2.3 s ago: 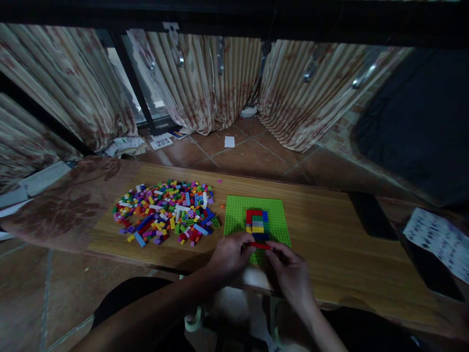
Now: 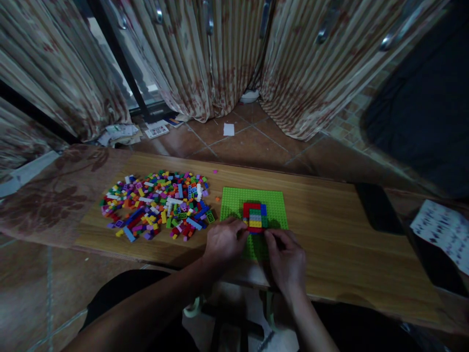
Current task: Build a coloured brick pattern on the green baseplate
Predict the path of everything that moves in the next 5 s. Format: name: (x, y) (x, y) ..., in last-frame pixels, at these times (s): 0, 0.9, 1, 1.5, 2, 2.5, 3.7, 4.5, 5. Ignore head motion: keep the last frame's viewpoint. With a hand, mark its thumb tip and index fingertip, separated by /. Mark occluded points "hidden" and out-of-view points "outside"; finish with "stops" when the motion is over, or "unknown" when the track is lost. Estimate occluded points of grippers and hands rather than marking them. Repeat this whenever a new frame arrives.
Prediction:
long light blue brick: (194, 224) (194, 224) (194, 224) (194, 224) (194, 224) (194, 224) (194, 227) (256, 247) (260, 237)
left hand: (246, 232)/(247, 232) (248, 229)/(248, 234) (249, 229)/(249, 234) (249, 228)/(249, 232) (247, 228)/(249, 231) (246, 225)/(247, 230) (138, 167)/(146, 176) (249, 246)/(252, 253) (250, 239)/(248, 238)
right hand: (269, 233)/(265, 235) (270, 231)/(267, 233) (271, 230)/(267, 233) (270, 231)/(267, 234) (268, 229)/(265, 232) (271, 229)/(268, 231) (197, 234)/(198, 227) (265, 250)/(266, 244) (271, 243)/(266, 237)

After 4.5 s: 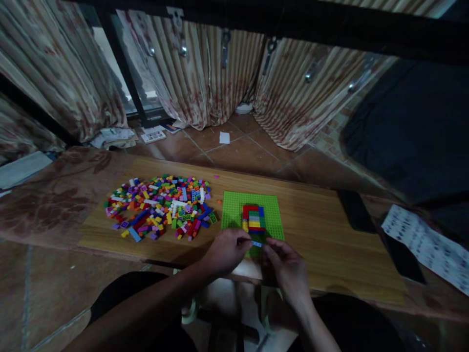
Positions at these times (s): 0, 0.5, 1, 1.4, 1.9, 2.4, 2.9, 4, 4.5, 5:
long light blue brick: (256, 243) (259, 235) (258, 233) (258, 231) (258, 231) (258, 232) (259, 231) (259, 231) (255, 233) (255, 233)
left hand: (250, 242)/(253, 249) (251, 237)/(248, 237) (251, 234)/(246, 238) (250, 234)/(245, 237) (251, 235)/(246, 238) (249, 233)/(246, 237) (251, 232)/(247, 237) (250, 228)/(249, 232) (220, 197)/(224, 202) (242, 208)/(243, 206)
right hand: (265, 245)/(265, 242) (269, 240)/(264, 235) (269, 237)/(264, 233) (269, 236)/(268, 233) (269, 234)/(267, 233) (269, 234)/(266, 233) (269, 232)/(265, 234) (272, 230)/(268, 233) (276, 222)/(274, 220) (261, 207)/(263, 206)

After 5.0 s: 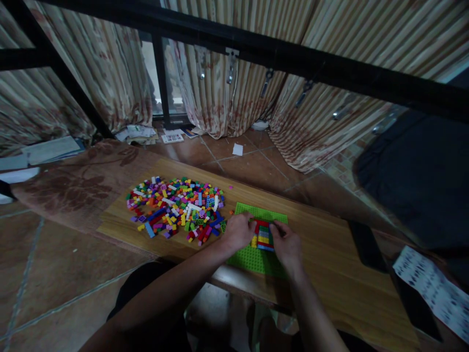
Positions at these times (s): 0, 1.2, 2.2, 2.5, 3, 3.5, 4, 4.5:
short red brick: (201, 233) (201, 233) (201, 233) (201, 233) (201, 233) (203, 231) (207, 226) (257, 234)
left hand: (253, 222)/(254, 220) (258, 231)/(255, 224) (237, 193)/(236, 193) (194, 171)/(198, 174) (184, 173)/(188, 174) (192, 176)/(195, 176) (203, 182)/(205, 183) (247, 246)/(257, 238)
right hand: (272, 224)/(272, 223) (267, 226)/(262, 222) unknown

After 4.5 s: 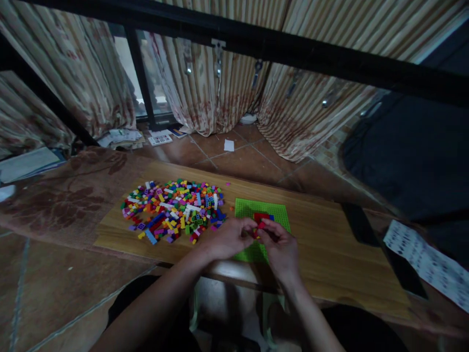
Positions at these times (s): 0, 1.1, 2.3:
right hand: (259, 230)/(261, 222) (291, 217)/(286, 216) (288, 219)/(284, 216)

